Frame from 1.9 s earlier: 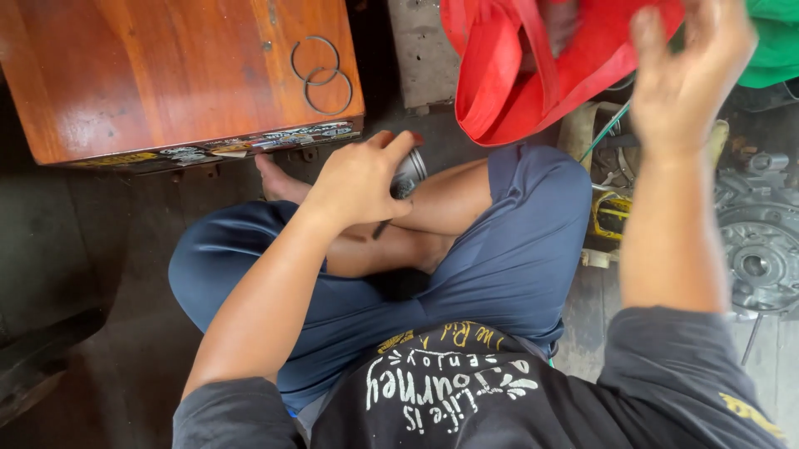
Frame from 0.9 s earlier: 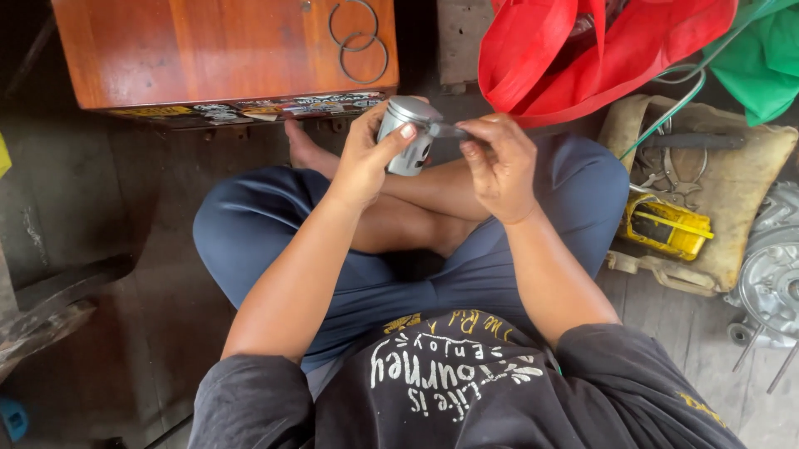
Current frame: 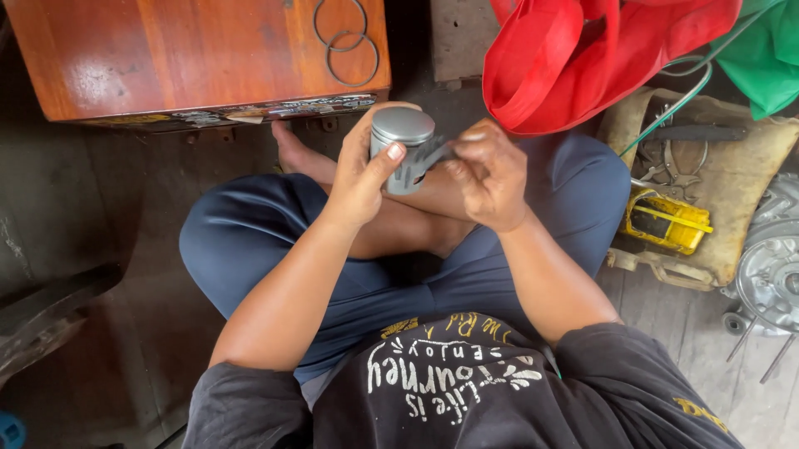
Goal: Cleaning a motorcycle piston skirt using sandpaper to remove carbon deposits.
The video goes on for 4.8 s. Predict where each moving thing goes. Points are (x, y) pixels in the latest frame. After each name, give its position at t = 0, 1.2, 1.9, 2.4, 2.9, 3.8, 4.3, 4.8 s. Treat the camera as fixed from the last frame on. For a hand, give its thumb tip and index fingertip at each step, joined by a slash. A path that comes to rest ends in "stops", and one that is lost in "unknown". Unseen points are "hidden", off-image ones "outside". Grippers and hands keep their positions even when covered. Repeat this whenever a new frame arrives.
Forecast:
left hand: (402, 149)/(415, 117) (407, 154)/(405, 109) (392, 141)/(408, 100) (391, 132)/(411, 108) (415, 136)/(424, 115) (417, 133)/(411, 112) (411, 136)/(409, 115) (407, 142)/(409, 115)
right hand: (453, 157)/(451, 148) (467, 149)/(451, 140) (453, 145)/(447, 147) (446, 149)/(446, 152) (449, 145)/(455, 163) (455, 146)/(462, 157) (446, 155)/(458, 157) (448, 158)/(456, 160)

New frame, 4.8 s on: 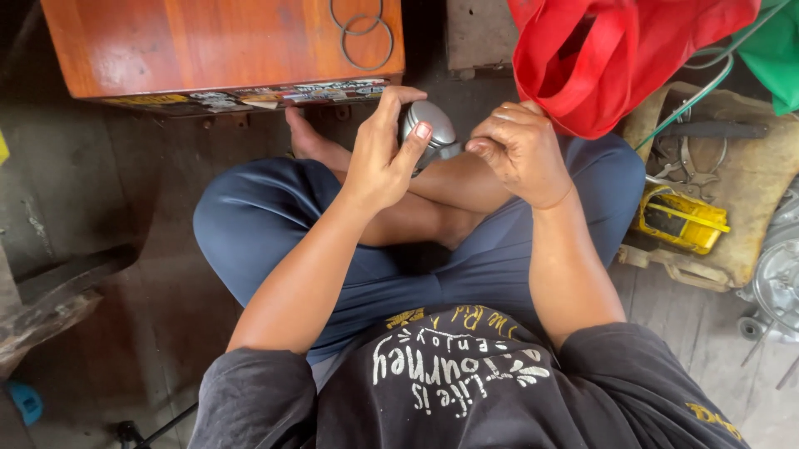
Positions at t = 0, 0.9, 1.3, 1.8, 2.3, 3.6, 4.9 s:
dark gray sandpaper strip: (451, 151) (447, 152) (440, 157) (449, 149) (457, 123) (451, 121) (450, 117)
left hand: (424, 131)/(427, 103) (421, 125)/(427, 115) (420, 123)/(436, 116) (430, 128)/(443, 122) (422, 116)/(432, 98) (408, 109)/(426, 97) (403, 116)/(406, 70)
right hand: (466, 148)/(472, 151) (462, 148)/(471, 153) (456, 150)/(465, 153) (459, 148)/(462, 148) (464, 128)/(469, 117) (456, 131)/(458, 124) (459, 134)/(461, 118)

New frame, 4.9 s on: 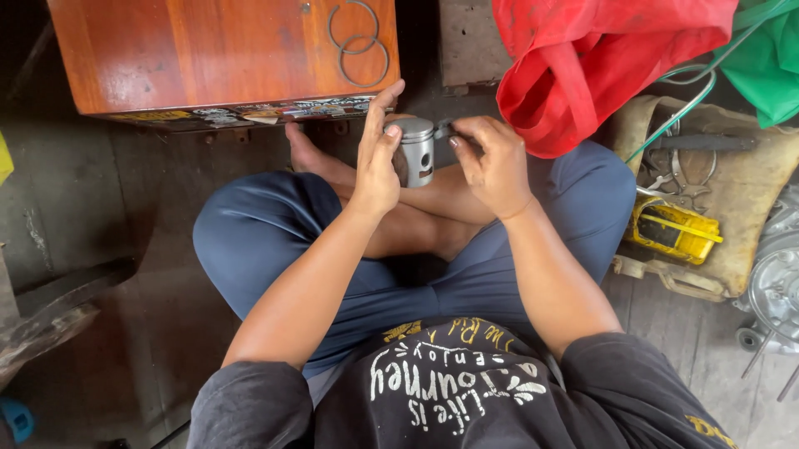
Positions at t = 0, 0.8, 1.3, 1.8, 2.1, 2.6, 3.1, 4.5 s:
left hand: (398, 129)/(400, 84) (416, 131)/(398, 83) (415, 135)/(396, 83) (405, 130)/(402, 90) (405, 131)/(394, 80) (419, 131)/(396, 76) (408, 128)/(398, 76) (397, 129)/(390, 79)

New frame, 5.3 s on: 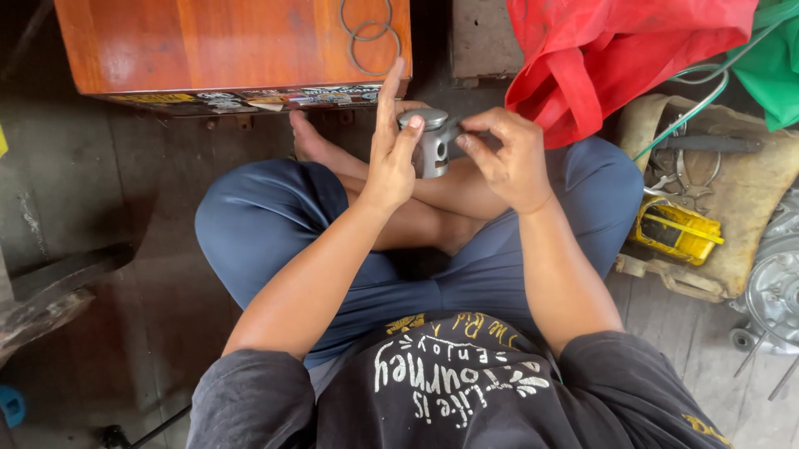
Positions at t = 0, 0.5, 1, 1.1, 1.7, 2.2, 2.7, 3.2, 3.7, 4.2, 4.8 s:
left hand: (421, 120)/(400, 63) (420, 122)/(389, 60) (418, 118)/(395, 59) (415, 116)/(395, 59) (426, 120)/(403, 64) (435, 118)/(393, 58) (422, 115)/(399, 65) (422, 114)/(400, 65) (427, 118)/(405, 67) (412, 112)/(405, 69) (464, 135)/(454, 109)
right hand: (463, 141)/(466, 126) (460, 139)/(464, 124) (467, 136)/(469, 121) (457, 143)/(461, 129) (463, 139)/(465, 124) (464, 137)/(466, 120) (457, 138)/(463, 125) (465, 135)/(467, 122) (465, 135)/(466, 122) (463, 137)/(465, 123) (473, 123)/(477, 112)

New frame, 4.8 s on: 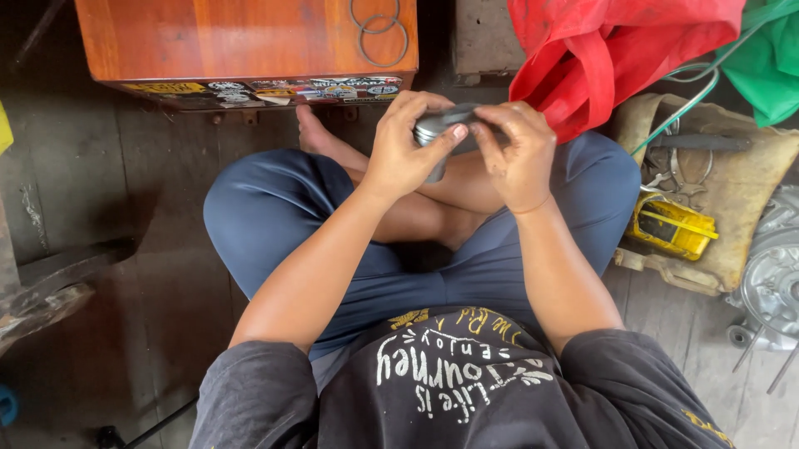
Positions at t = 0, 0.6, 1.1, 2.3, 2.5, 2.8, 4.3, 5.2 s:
silver metal piston: (434, 141) (417, 126) (422, 131) (476, 131) (477, 105) (472, 108) (426, 130) (420, 138)
dark gray sandpaper strip: (457, 115) (418, 88) (427, 96) (511, 96) (511, 96) (498, 122) (463, 99) (457, 125)
left hand: (464, 133)/(454, 108) (422, 97)/(426, 88) (430, 106)/(432, 98) (461, 149)/(469, 118) (508, 183)/(495, 149) (558, 215)/(532, 162) (435, 122)/(432, 108) (420, 132)/(420, 100)
right hand: (473, 121)/(476, 111) (644, 108)/(547, 47) (491, 156)/(544, 81) (482, 130)/(476, 121) (502, 104)/(476, 110) (497, 108)/(467, 99) (481, 129)/(470, 123) (470, 142)/(470, 130)

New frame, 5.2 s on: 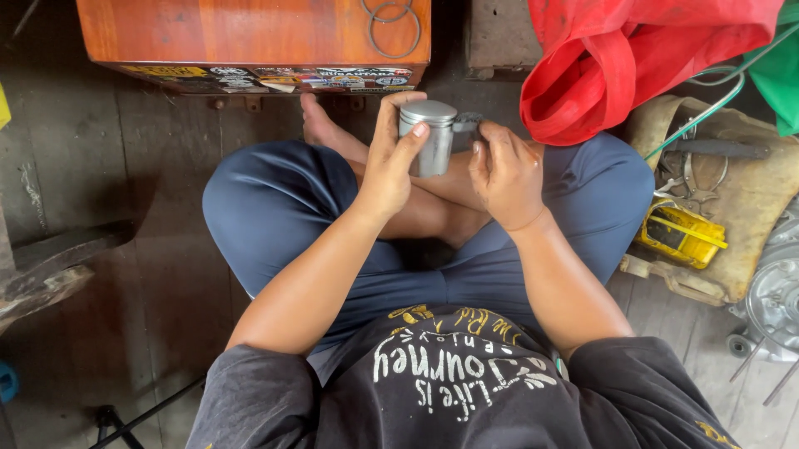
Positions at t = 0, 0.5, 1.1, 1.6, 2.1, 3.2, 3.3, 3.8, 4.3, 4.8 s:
silver metal piston: (427, 137) (430, 145) (433, 144) (378, 117) (350, 89) (423, 146) (428, 153) (438, 174) (433, 138) (431, 144)
dark gray sandpaper strip: (466, 123) (467, 133) (454, 158) hidden hidden hidden hidden hidden hidden hidden
thin metal piston ring: (395, 30) (395, 30) (395, 30) (395, 30) (395, 30) (487, 55) (487, 106) (454, 147) (432, 128) (476, 117)
left hand: (428, 131)/(429, 96) (418, 140)/(435, 100) (424, 139)/(439, 107) (352, 109)/(378, 65) (314, 76)/(336, 42) (414, 115)/(445, 112) (422, 118)/(451, 121) (440, 135)/(460, 142) (436, 131)/(432, 97) (414, 122)/(434, 93)
right hand: (478, 143)/(479, 130) (467, 144)/(471, 137) (479, 147)/(470, 141) (480, 97)/(483, 93) unknown

